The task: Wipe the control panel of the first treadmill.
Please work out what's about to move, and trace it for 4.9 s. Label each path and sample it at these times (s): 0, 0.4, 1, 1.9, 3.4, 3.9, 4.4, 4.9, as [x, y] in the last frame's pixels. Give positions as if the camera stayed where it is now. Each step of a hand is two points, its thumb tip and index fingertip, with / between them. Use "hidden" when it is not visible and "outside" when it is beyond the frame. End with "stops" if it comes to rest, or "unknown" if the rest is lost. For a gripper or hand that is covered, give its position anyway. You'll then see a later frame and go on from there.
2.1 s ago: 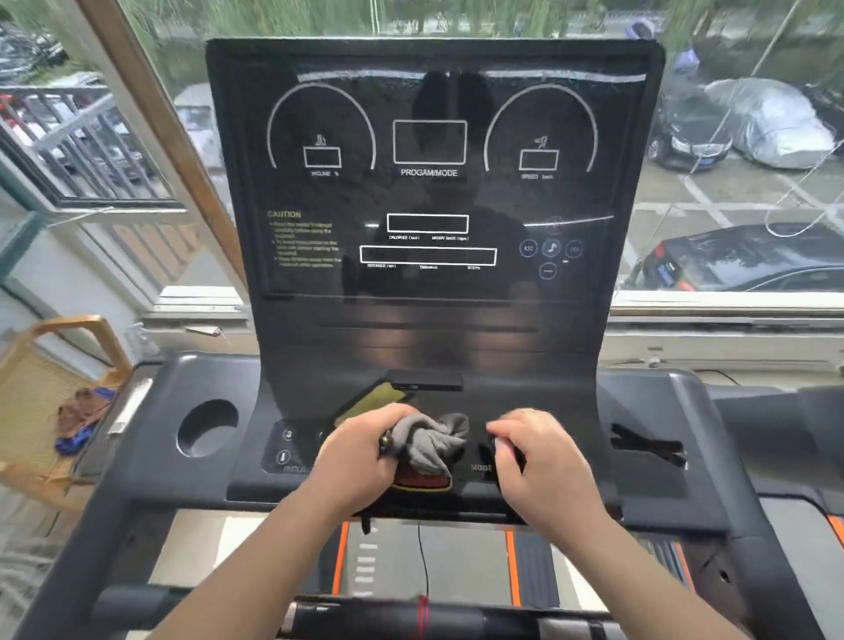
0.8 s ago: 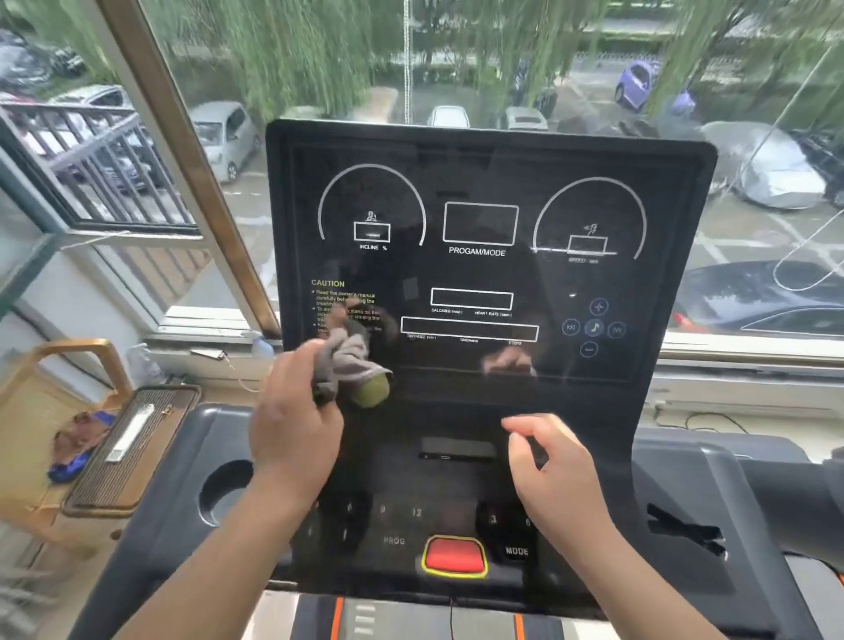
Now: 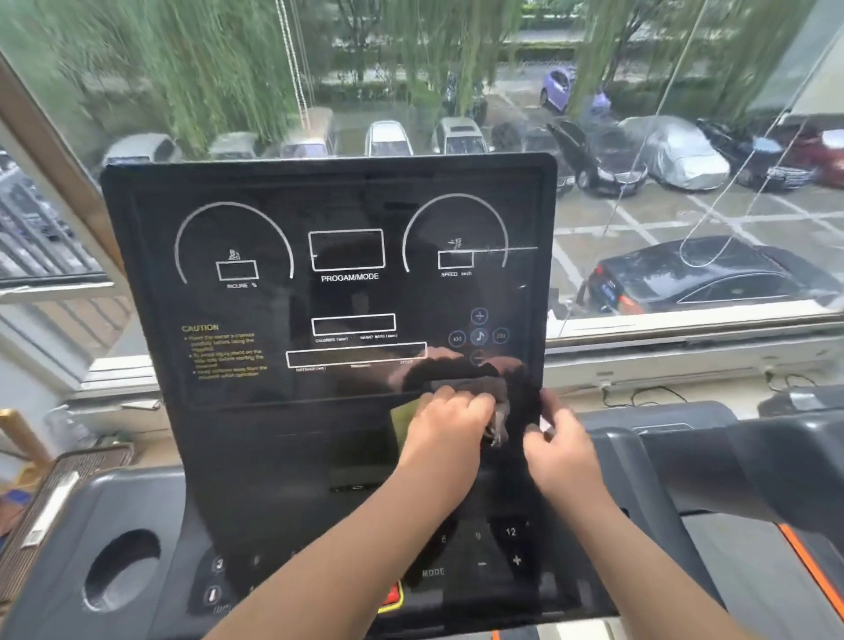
gray and green cleaning cloth: [455, 410] [423, 327] [464, 185] [481, 189] [196, 365] [281, 380] [206, 551] [427, 566]
left hand: [464, 438]/[486, 402] [396, 318]/[414, 279] [488, 233]/[518, 151] [509, 222]/[537, 148] [216, 407]/[215, 329] [280, 421]/[310, 368] [234, 576]/[249, 520] [464, 562]/[458, 516]
right hand: [528, 427]/[535, 393] [541, 377]/[546, 346] [560, 294]/[540, 292] [597, 350]/[556, 362] [327, 427]/[306, 419] [353, 454]/[331, 443] [352, 508]/[329, 502] [558, 532]/[555, 504]

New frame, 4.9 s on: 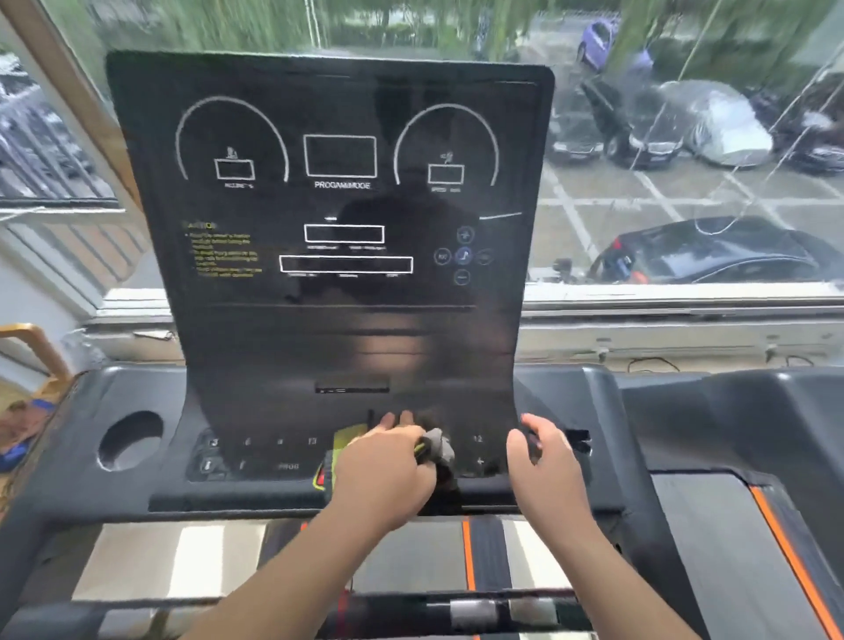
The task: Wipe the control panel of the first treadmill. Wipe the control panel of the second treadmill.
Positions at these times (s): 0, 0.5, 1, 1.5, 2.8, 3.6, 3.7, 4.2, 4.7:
gray and green cleaning cloth: [396, 455] [578, 517] outside outside hidden outside outside outside outside
left hand: [429, 453]/[429, 419] [584, 497]/[608, 486] [623, 621]/outside outside unknown
right hand: [516, 433]/[518, 414] [642, 506]/[625, 488] outside/[631, 633] outside unknown

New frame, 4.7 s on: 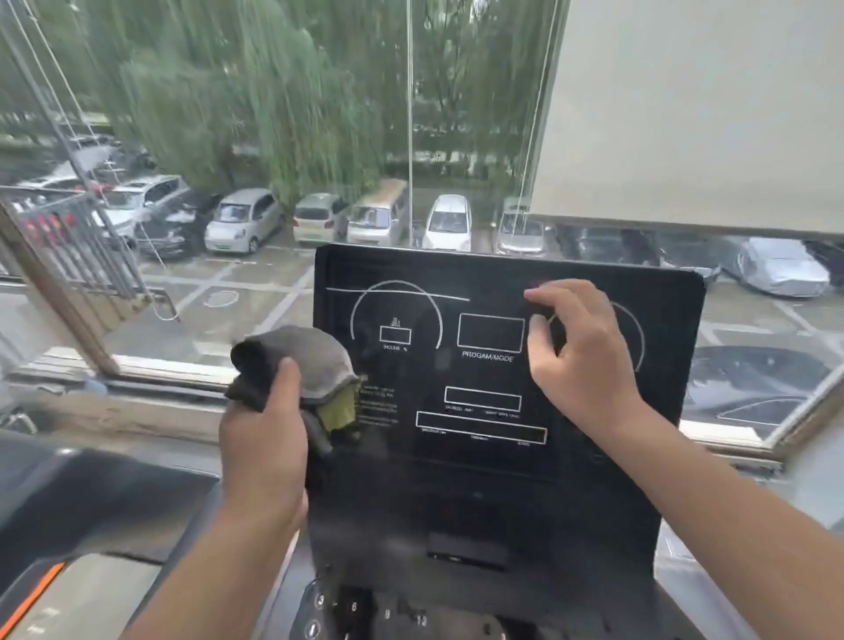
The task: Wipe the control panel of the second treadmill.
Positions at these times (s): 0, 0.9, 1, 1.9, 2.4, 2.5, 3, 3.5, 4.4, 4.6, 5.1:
gray and green cleaning cloth: [298, 387] [356, 300] [362, 283] [388, 321] [479, 306] [482, 275] [541, 299] [599, 297] [616, 470] [595, 398] [598, 486]
left hand: [287, 351]/[297, 378] [402, 338]/[385, 278] [420, 313]/[395, 256] [403, 362]/[423, 308] [490, 356]/[519, 301] [520, 319]/[521, 256] [561, 346]/[580, 285] [620, 341]/[647, 290] [602, 521]/[657, 480] [587, 435]/[624, 396] [572, 528]/[631, 497]
right hand: [539, 323]/[532, 300] [515, 280]/[519, 252] [513, 281]/[517, 252] [512, 284]/[514, 252] [656, 288]/[646, 265] [663, 291]/[646, 264] [684, 295]/[653, 265] [694, 282]/[659, 264] [690, 368]/[652, 380] [684, 390]/[646, 406] [684, 398]/[664, 402]

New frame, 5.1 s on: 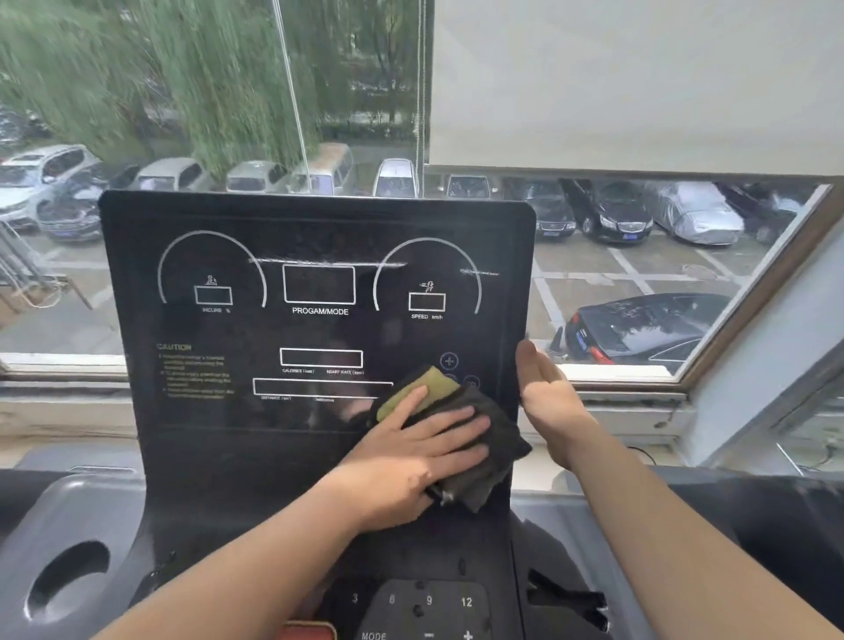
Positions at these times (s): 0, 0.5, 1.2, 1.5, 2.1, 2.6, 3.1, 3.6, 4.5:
gray and green cleaning cloth: [451, 435] [435, 411] [305, 375] [323, 391] [311, 455] [411, 464] [245, 454] [436, 464] [333, 467]
left hand: [425, 480]/[480, 443] [424, 459]/[471, 417] [286, 422]/[321, 365] [342, 434]/[345, 385] [291, 494]/[321, 452] [443, 474]/[427, 473] [258, 463]/[253, 446] [472, 484]/[459, 474] [336, 479]/[340, 473]
right hand: [525, 337]/[520, 345] [521, 341]/[519, 343] [526, 343]/[519, 343] [524, 344]/[510, 347] [525, 345]/[508, 353] [527, 342]/[522, 345] [504, 420]/[513, 405] stops

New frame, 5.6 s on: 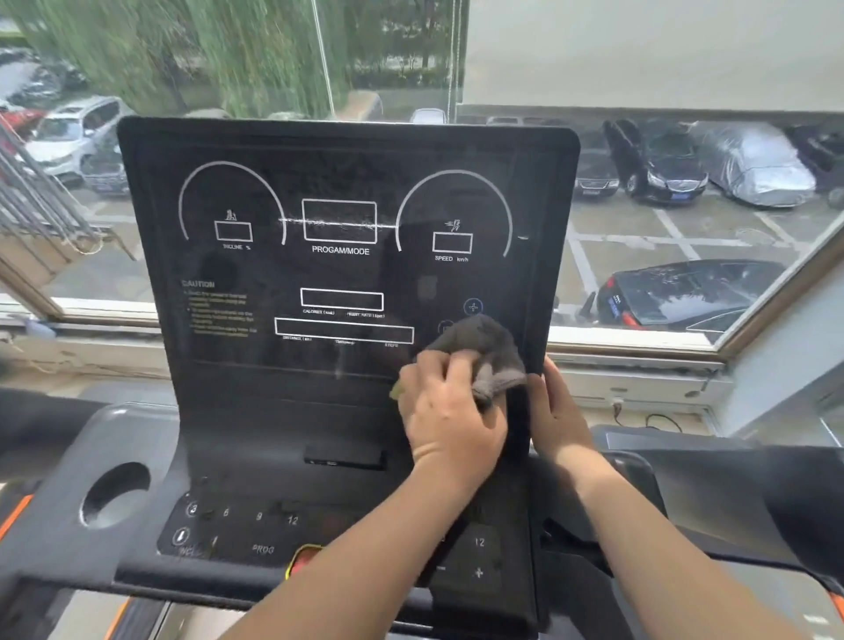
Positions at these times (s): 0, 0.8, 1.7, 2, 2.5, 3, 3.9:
gray and green cleaning cloth: [470, 363] [259, 361] [197, 477] [215, 490] [262, 530] [206, 519] [213, 488]
left hand: [494, 397]/[478, 363] [270, 396]/[249, 364] [218, 482]/[208, 462] [227, 487]/[232, 458] [278, 519]/[301, 473] [221, 508]/[235, 476] [123, 515]/[141, 477]
right hand: [530, 376]/[527, 353] [510, 393]/[526, 367] [265, 530]/[235, 521] [283, 539]/[244, 541] [353, 553]/[325, 552] [312, 530]/[282, 523] [163, 545]/[158, 486]

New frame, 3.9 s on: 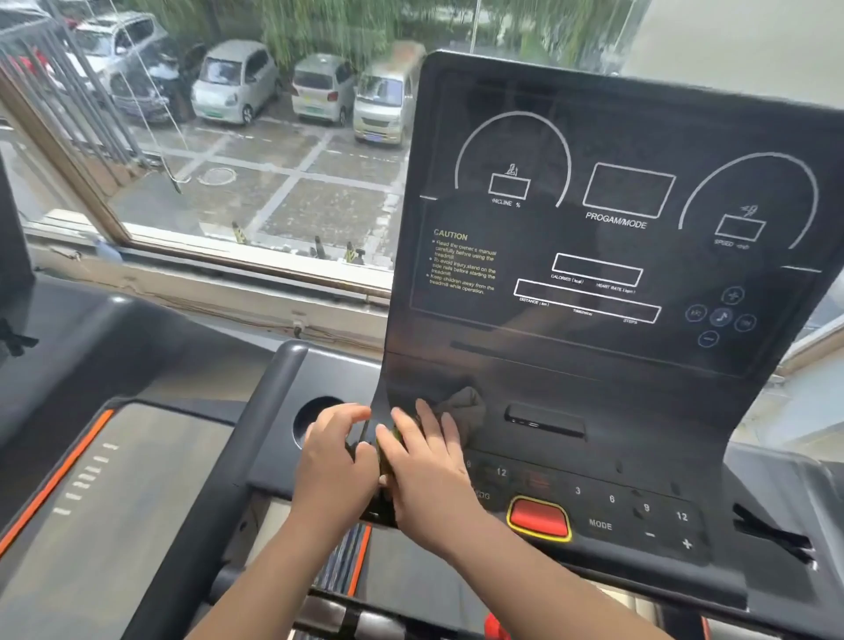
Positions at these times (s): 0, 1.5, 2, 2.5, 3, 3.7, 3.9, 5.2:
gray and green cleaning cloth: [433, 433] [434, 439] [493, 484] [696, 514] [664, 474] [636, 501] [657, 530] [749, 494]
left hand: [360, 446]/[373, 413] [347, 444]/[366, 429] [420, 430]/[427, 407] [589, 485]/[608, 461] [555, 501]/[582, 478] [557, 504]/[573, 483] [603, 524]/[615, 496] [733, 505]/[746, 482]
right hand: [391, 478]/[381, 423] [409, 433]/[434, 425] [478, 481]/[497, 472] [674, 501]/[689, 501] [626, 451]/[648, 446] [598, 492]/[589, 467] [622, 509]/[604, 473] [751, 421]/[734, 408]

